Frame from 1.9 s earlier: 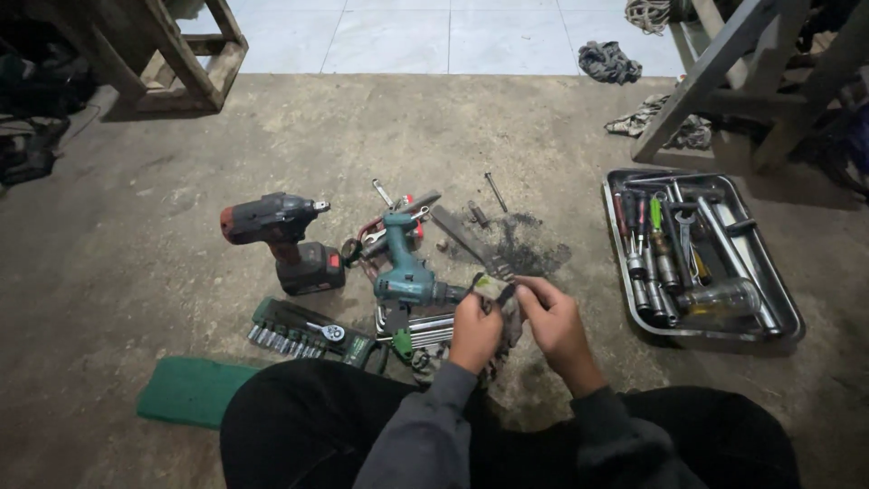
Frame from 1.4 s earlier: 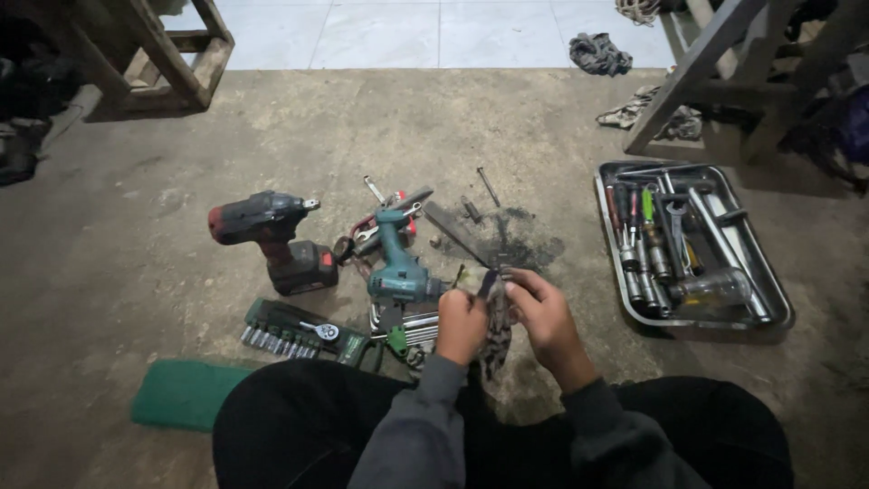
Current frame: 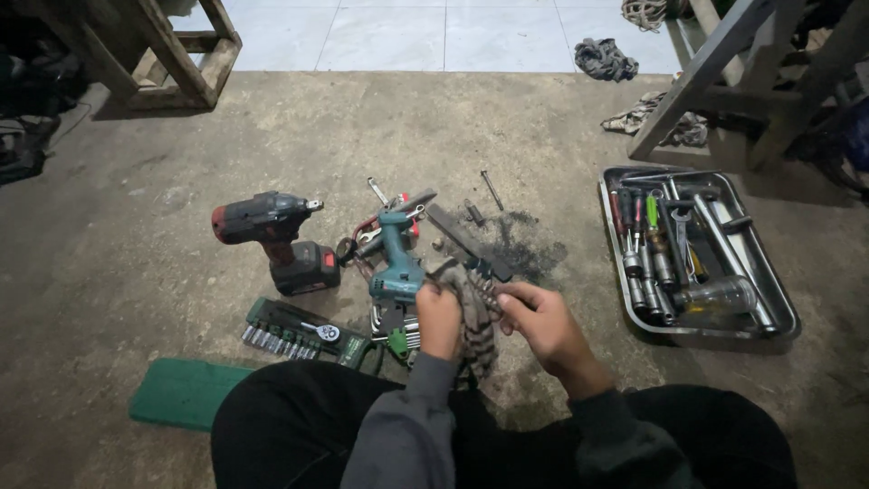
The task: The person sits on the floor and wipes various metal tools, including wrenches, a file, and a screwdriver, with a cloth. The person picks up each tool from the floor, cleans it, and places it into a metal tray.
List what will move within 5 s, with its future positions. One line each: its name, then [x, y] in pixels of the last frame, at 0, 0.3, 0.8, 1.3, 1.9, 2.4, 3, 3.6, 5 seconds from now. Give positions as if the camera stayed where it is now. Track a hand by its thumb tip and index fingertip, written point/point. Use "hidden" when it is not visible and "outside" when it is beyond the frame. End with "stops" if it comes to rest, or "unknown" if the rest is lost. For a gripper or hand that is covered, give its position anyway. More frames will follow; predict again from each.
dirty patterned rag: [472, 315] [472, 313] [488, 299] [484, 303] [487, 308] [475, 314] [496, 312] [489, 328] [478, 322]
metal coil spring: [485, 288] [508, 283] hidden hidden hidden [499, 287] hidden hidden hidden
left hand: [449, 288]/[455, 288] [466, 300]/[475, 276] [485, 296]/[475, 302] [479, 291]/[473, 299] [486, 294]/[492, 282] [463, 289]/[469, 275] [488, 303]/[494, 287] [483, 308]/[485, 299] [472, 317]/[474, 299]
right hand: [505, 300]/[491, 294] [529, 278]/[524, 272] [514, 286]/[512, 286] [512, 292]/[508, 285] [507, 292]/[506, 283] [495, 297]/[508, 308] [519, 279]/[508, 277] [707, 266]/[709, 272] [512, 226]/[517, 221]

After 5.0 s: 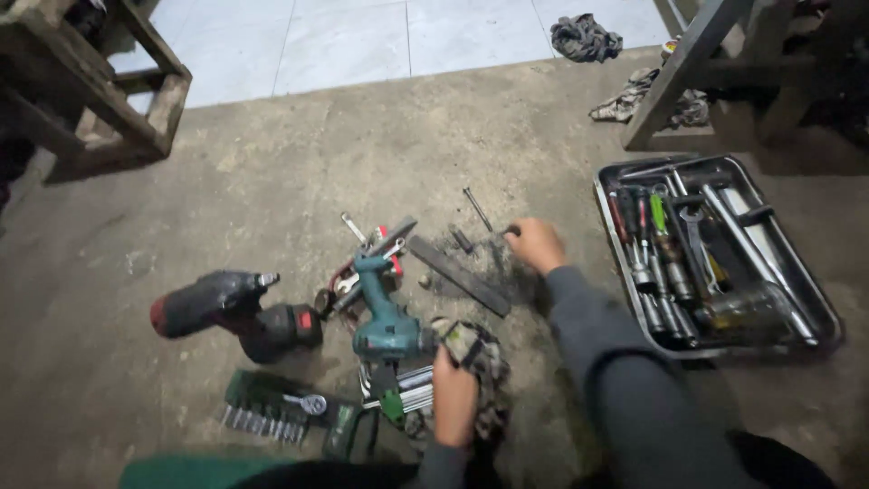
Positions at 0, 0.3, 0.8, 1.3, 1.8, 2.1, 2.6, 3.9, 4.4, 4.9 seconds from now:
dirty patterned rag: [478, 361] [478, 358] [476, 356] [477, 361] [482, 358] [479, 356] [462, 353] [504, 394] [521, 406] [526, 417]
long dark bolt: [478, 209] [475, 201] [492, 190] [500, 228] [484, 232] [474, 235] [454, 240] [564, 432] [556, 438] [542, 443]
short dark metal sleeve: [459, 239] [459, 239] [459, 239] [459, 239] [459, 235] [457, 227] [463, 249] [531, 386] hidden hidden
left hand: [471, 358]/[470, 336] [479, 355]/[479, 334] [469, 360]/[470, 332] [473, 355]/[475, 334] [472, 359]/[473, 334] [475, 354]/[477, 332] [438, 342]/[450, 322] [499, 379]/[513, 364] [511, 389]/[521, 384] [511, 387]/[526, 381]
right hand: [505, 241]/[509, 234] [484, 222]/[495, 215] [497, 210]/[490, 206] [496, 238]/[508, 232] [461, 246]/[460, 241] [463, 241]/[463, 240] [457, 263]/[460, 260] [563, 373]/[552, 357] [545, 386]/[547, 356] [541, 385]/[546, 369]

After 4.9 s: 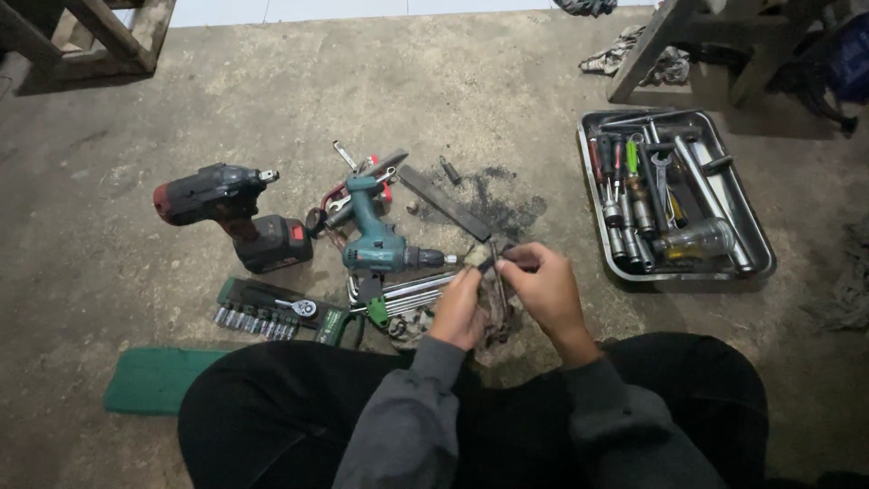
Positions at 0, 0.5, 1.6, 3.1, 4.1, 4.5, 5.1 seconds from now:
dirty patterned rag: [489, 296] [484, 285] [469, 282] [491, 282] [475, 292] [475, 286] [459, 274]
long dark bolt: [497, 274] hidden [488, 313] [493, 249] [501, 278] [498, 274] [492, 267]
left hand: [478, 271]/[491, 268] [475, 264]/[481, 253] [442, 254]/[458, 251] [492, 275]/[495, 273] [470, 270]/[480, 259] [459, 273]/[475, 256] [442, 262]/[469, 258]
right hand: [502, 261]/[508, 252] [501, 283]/[490, 282] [481, 320]/[480, 316] [499, 239]/[489, 246] [489, 288]/[500, 281] [504, 261]/[500, 267] [472, 271]/[479, 260]

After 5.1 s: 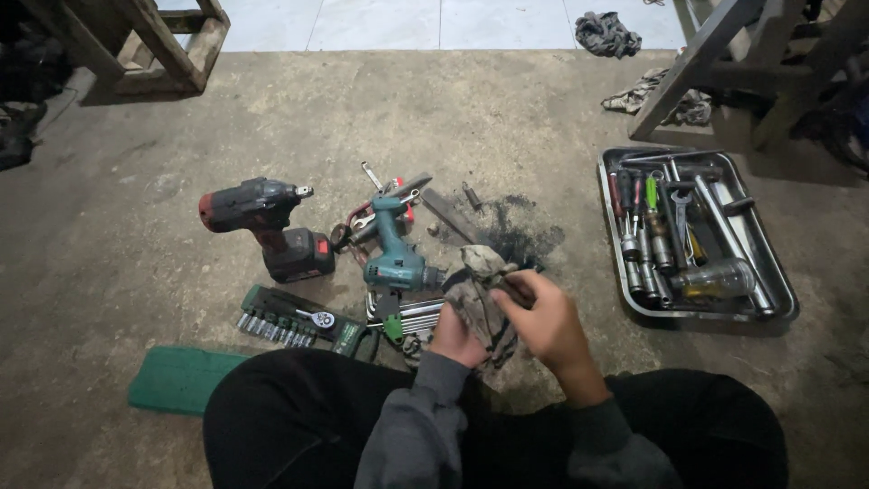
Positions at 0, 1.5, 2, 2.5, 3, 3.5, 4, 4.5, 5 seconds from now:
dirty patterned rag: [481, 296] [462, 295] [470, 294] [467, 296] [468, 305] [431, 311] [456, 337] stops
long dark bolt: [516, 291] [509, 293] [532, 298] [548, 284] [563, 286] [580, 278] [577, 275] [573, 277] [598, 275]
short dark metal sleeve: hidden hidden hidden hidden hidden [545, 278] [547, 277] [543, 280] [570, 276]
left hand: [465, 283]/[492, 280] [457, 274]/[490, 270] [453, 277]/[472, 271] [458, 273]/[493, 270] [501, 298]/[504, 276] [423, 290]/[395, 263] [512, 393]/[509, 390] [517, 394]/[518, 385] [521, 375]/[511, 373]
right hand: [496, 293]/[504, 283] [492, 301]/[484, 279] [498, 305]/[492, 287] [503, 290]/[501, 279] [528, 281]/[520, 275] [559, 272]/[550, 273] [558, 271]/[548, 273] [556, 272]/[547, 275] [580, 271]/[571, 271]

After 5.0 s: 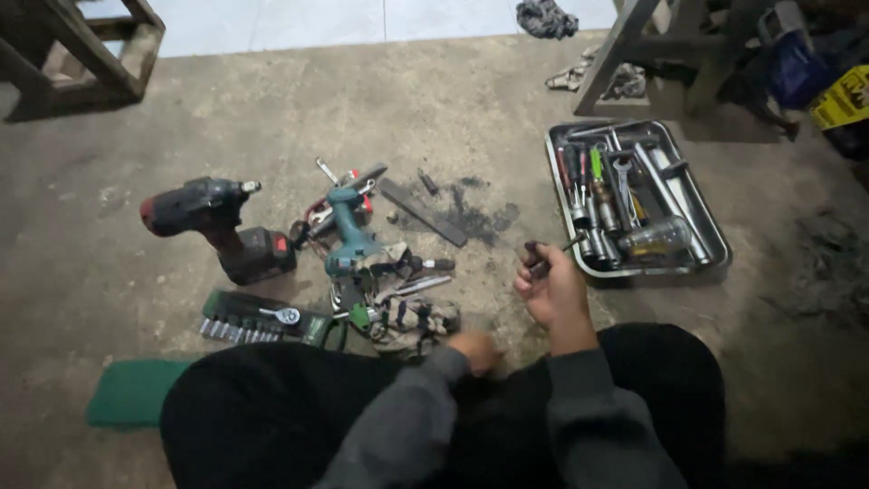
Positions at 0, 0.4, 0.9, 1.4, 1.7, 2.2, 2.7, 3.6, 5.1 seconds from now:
long dark bolt: [559, 249] [554, 254] [555, 253] [542, 258] [535, 262] [525, 262] [517, 265] [495, 272] [467, 274]
short dark metal sleeve: [534, 253] [529, 257] [529, 257] hidden hidden hidden hidden hidden [485, 291]
small round metal washer: [539, 270] [537, 273] [536, 272] [523, 271] [508, 275] hidden hidden hidden hidden
left hand: [502, 355]/[493, 354] [465, 385]/[461, 378] [457, 367]/[450, 367] [474, 336]/[464, 334] [477, 266]/[482, 268] [488, 281]/[484, 276] [483, 272]/[487, 271] [490, 280]/[486, 269] [424, 253]/[442, 225]
right hand: [543, 246]/[534, 248] [537, 249]/[531, 252] [537, 249]/[529, 250] [538, 248]/[517, 246] [534, 253]/[500, 242] [520, 250]/[490, 243] [516, 252]/[485, 247] [510, 262]/[475, 242] [467, 282]/[468, 266]

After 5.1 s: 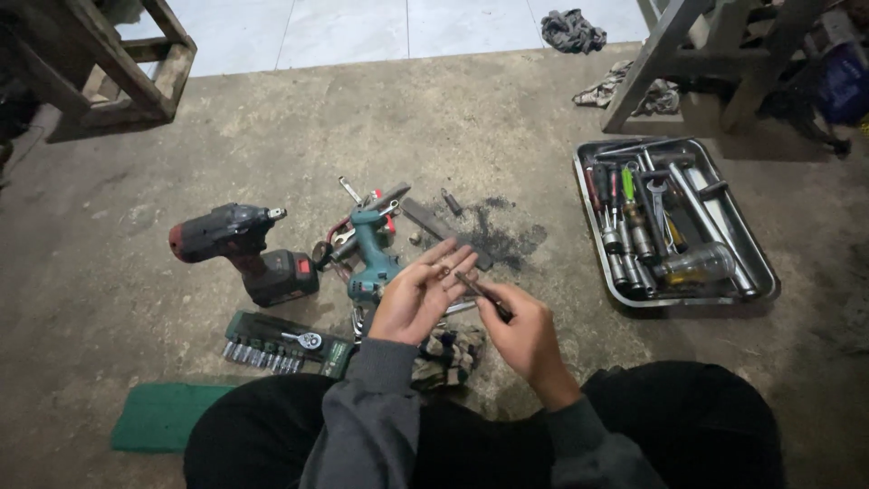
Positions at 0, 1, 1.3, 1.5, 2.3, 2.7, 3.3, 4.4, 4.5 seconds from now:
long dark bolt: [481, 292] [481, 290] [485, 289] [484, 286] [489, 282] [487, 282] [488, 282] [497, 286] [497, 285]
left hand: [437, 269]/[456, 241] [450, 268]/[452, 247] [456, 263]/[463, 260] [455, 263]/[465, 253] [465, 267]/[468, 260] [467, 267]/[471, 259] [471, 267]/[469, 262] [483, 271]/[483, 266] [480, 271]/[483, 266]
right hand: [481, 301]/[483, 283] [482, 299]/[487, 279] [485, 296]/[488, 280] [484, 295]/[489, 278] [490, 293]/[495, 282] [495, 292]/[488, 284] [494, 290]/[491, 285] [491, 290]/[503, 284] [492, 291]/[504, 281]

